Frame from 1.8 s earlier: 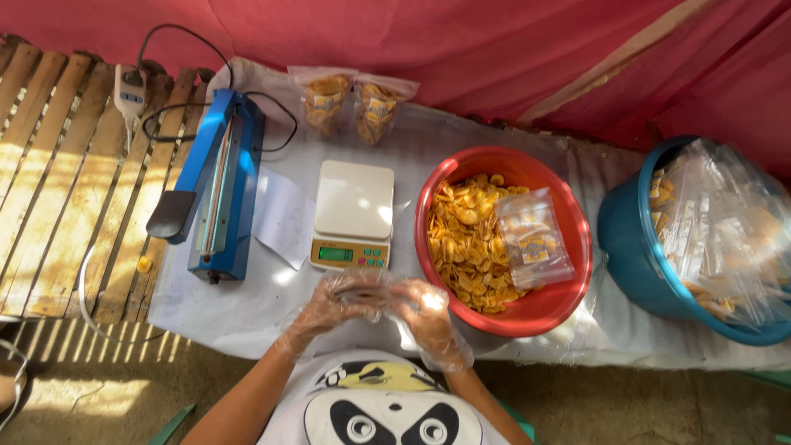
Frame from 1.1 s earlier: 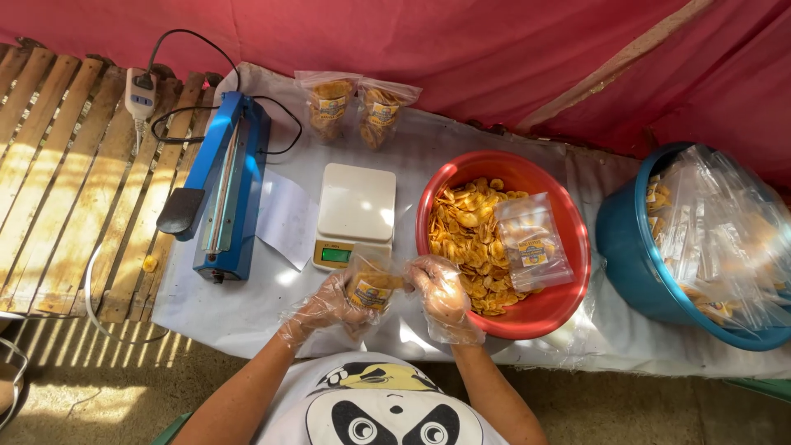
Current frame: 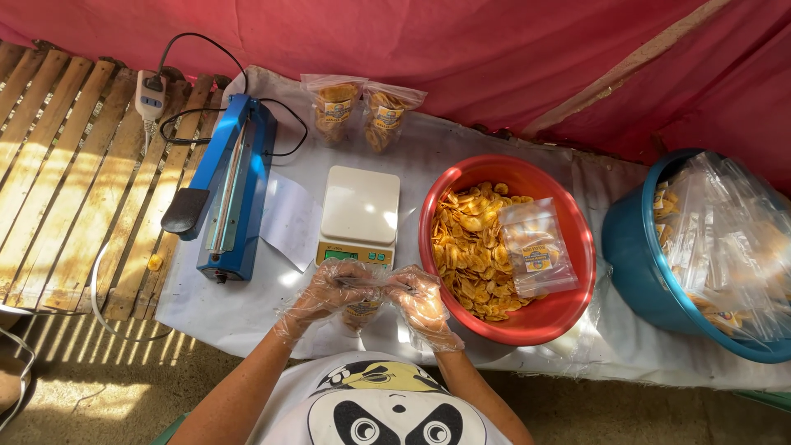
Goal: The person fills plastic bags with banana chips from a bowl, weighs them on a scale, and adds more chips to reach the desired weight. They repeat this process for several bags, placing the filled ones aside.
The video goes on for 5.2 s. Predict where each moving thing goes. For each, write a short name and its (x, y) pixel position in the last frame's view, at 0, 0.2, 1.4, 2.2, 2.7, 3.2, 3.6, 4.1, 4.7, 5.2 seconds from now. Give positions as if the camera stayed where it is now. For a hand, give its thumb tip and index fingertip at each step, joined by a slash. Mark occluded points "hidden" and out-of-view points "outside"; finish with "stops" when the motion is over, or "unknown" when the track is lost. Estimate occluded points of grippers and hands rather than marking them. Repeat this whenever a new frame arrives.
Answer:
filled bag of banana chips: (362, 304) (362, 305) (363, 305) (362, 307) (362, 307) (364, 307) (362, 303) (375, 267) (392, 262) (449, 125)
left hand: (371, 298)/(371, 284) (370, 297)/(371, 280) (370, 284)/(367, 284) (360, 284)/(352, 284) (369, 283)/(367, 279) (357, 282)/(355, 276) (346, 286)/(340, 283) (361, 305)/(365, 242) (373, 324)/(388, 272) (344, 273)/(347, 247)
right hand: (386, 291)/(388, 283) (388, 289)/(390, 284) (376, 289)/(378, 280) (377, 287)/(383, 281) (374, 286)/(379, 281) (378, 289)/(381, 284) (394, 287)/(395, 282) (420, 245)/(416, 243) (435, 213)/(432, 214) (496, 104)/(493, 100)

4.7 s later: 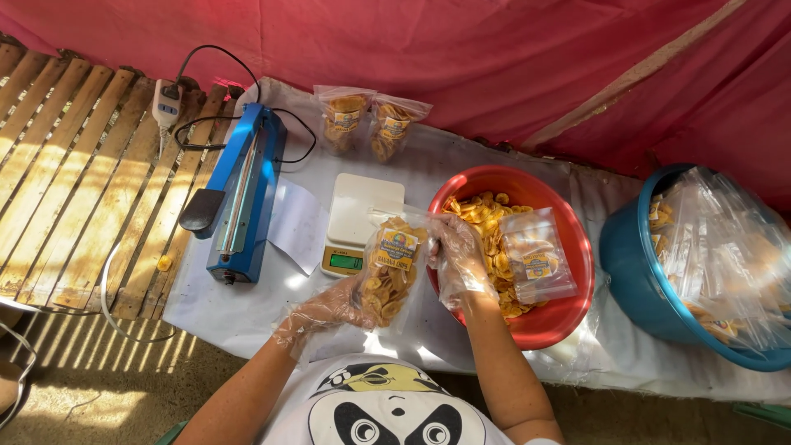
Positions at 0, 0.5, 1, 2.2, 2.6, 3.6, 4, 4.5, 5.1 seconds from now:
filled bag of banana chips: (392, 268) (449, 138) (448, 142) (438, 142) stops
clear labeled zip bag: (536, 256) (536, 256) (536, 256) (522, 254) (491, 284) (478, 283) (480, 279) (462, 277) (460, 282)
left hand: (372, 329)/(387, 279) (344, 279)/(347, 253) (314, 296)/(317, 280) (480, 310)/(491, 282) (472, 287)/(480, 285) (467, 308)/(477, 290) (466, 311)/(474, 291) (461, 294)/(464, 287) (457, 290)/(460, 286)
right hand: (434, 222)/(432, 222) (494, 118)/(491, 115) (481, 131)/(479, 127) (525, 265)/(525, 252) (481, 294)/(493, 283) (483, 303)/(479, 297) (480, 301)/(477, 293) (462, 295)/(470, 289) (464, 299)/(468, 289)

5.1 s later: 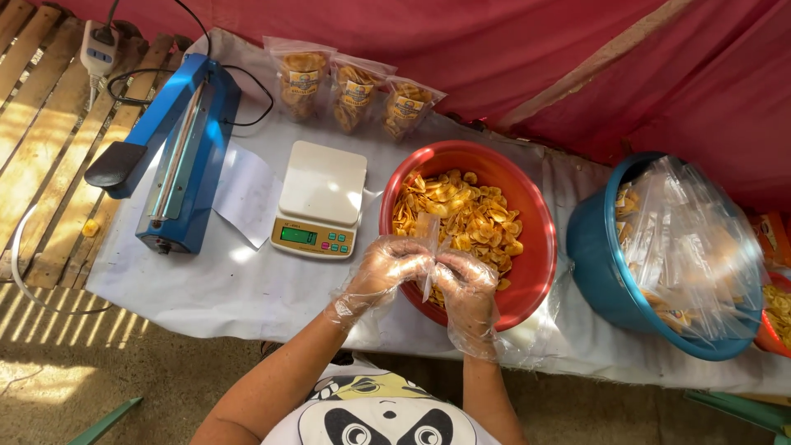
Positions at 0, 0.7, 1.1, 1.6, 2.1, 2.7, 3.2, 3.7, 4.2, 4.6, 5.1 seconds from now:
clear labeled zip bag: (426, 251) (428, 248) (432, 252) (433, 250) (440, 249) (448, 250) (449, 249) (459, 255) (457, 245) (464, 229) (471, 241)
left hand: (424, 261)/(429, 257) (427, 277)/(433, 261) (430, 280)/(434, 263) (429, 280)/(434, 261) (437, 291)/(439, 264) (426, 276)/(435, 265) (430, 265)/(436, 266) (432, 276)/(426, 273) (438, 265)/(432, 259) (435, 263)/(430, 262) (462, 280)/(461, 274)
right hand: (432, 271)/(437, 261) (435, 271)/(436, 262) (444, 271)/(439, 267) (442, 271)/(437, 270) (436, 279)/(434, 280) (442, 272)/(436, 261) (440, 270)/(447, 267) (440, 277)/(442, 271) (441, 261)/(447, 257) (445, 251)/(444, 244) (463, 261)/(467, 254)

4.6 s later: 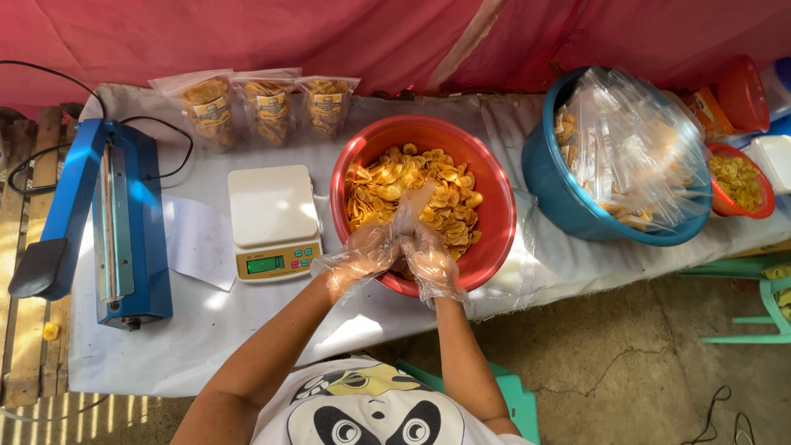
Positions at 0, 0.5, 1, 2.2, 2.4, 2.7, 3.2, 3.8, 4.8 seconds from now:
clear labeled zip bag: (410, 214) (420, 223) (427, 232) (433, 225) (429, 232) (442, 261) (431, 205) (420, 204) (383, 170)
left hand: (396, 255)/(392, 255) (422, 263)/(420, 257) (415, 292)/(455, 217) (416, 254)/(440, 238) (423, 242)/(452, 236) (412, 248)/(454, 233) (390, 204)/(405, 196) (380, 187)/(379, 203) (414, 202)/(385, 134)
right hand: (399, 241)/(397, 234) (420, 244)/(421, 236) (457, 235)/(451, 219) (458, 225)/(449, 215) (471, 233)/(444, 212) (485, 231)/(469, 225) (483, 216)/(476, 190) (476, 217)/(462, 200) (464, 202)/(463, 205)

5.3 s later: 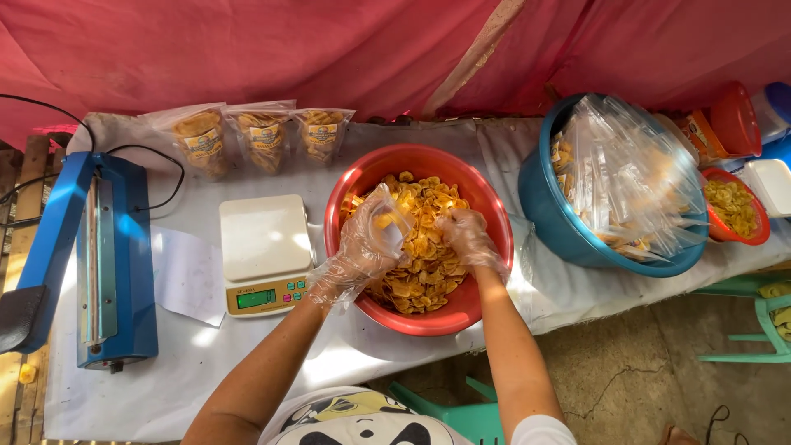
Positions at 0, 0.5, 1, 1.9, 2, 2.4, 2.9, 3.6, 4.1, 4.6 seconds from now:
clear labeled zip bag: (383, 225) (408, 234) (407, 233) (345, 187) (331, 170) (334, 189) (385, 215) (367, 204) (353, 197) (376, 206)
handful of banana chips: (445, 222) (455, 217) (425, 226) hidden hidden hidden hidden hidden hidden hidden
left hand: (406, 260)/(384, 193) (433, 260)/(417, 205) (428, 265)/(410, 205) (383, 217)/(342, 148) (364, 202)/(321, 135) (364, 221)/(328, 151) (411, 246)/(387, 176) (395, 235)/(358, 170) (380, 230)/(344, 161) (396, 237)/(371, 181)
right hand: (439, 222)/(443, 231) (468, 215)/(465, 206) (430, 224)/(429, 213) (436, 188)/(435, 187) (408, 222)/(407, 199) (385, 215)/(372, 201) (440, 216)/(441, 209) (413, 221)/(408, 207) (400, 211)/(398, 214) (394, 197)/(382, 177)

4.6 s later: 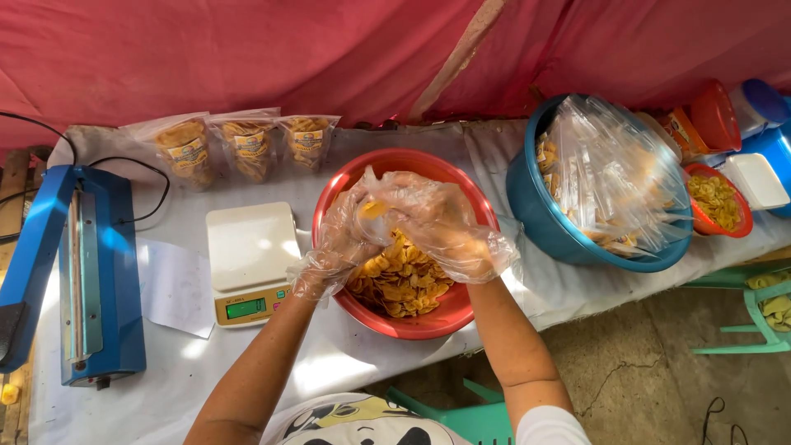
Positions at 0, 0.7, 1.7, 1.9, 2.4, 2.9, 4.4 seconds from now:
clear labeled zip bag: (373, 214) (343, 219) (387, 229) (415, 234) (425, 238) (417, 237) (360, 215)
handful of banana chips: hidden hidden (430, 236) (458, 232) (448, 234) (440, 232) hidden
left hand: (393, 245)/(368, 189) (368, 248)/(336, 188) (410, 260)/(390, 199) (427, 261)/(414, 208) (429, 267)/(422, 215) (427, 264)/(415, 211) (387, 240)/(360, 186)
right hand: (392, 205)/(379, 186) (364, 217)/(358, 202) (432, 228)/(425, 223) (468, 225)/(463, 217) (447, 235)/(443, 219) (455, 233)/(449, 214) (407, 259)/(388, 244)

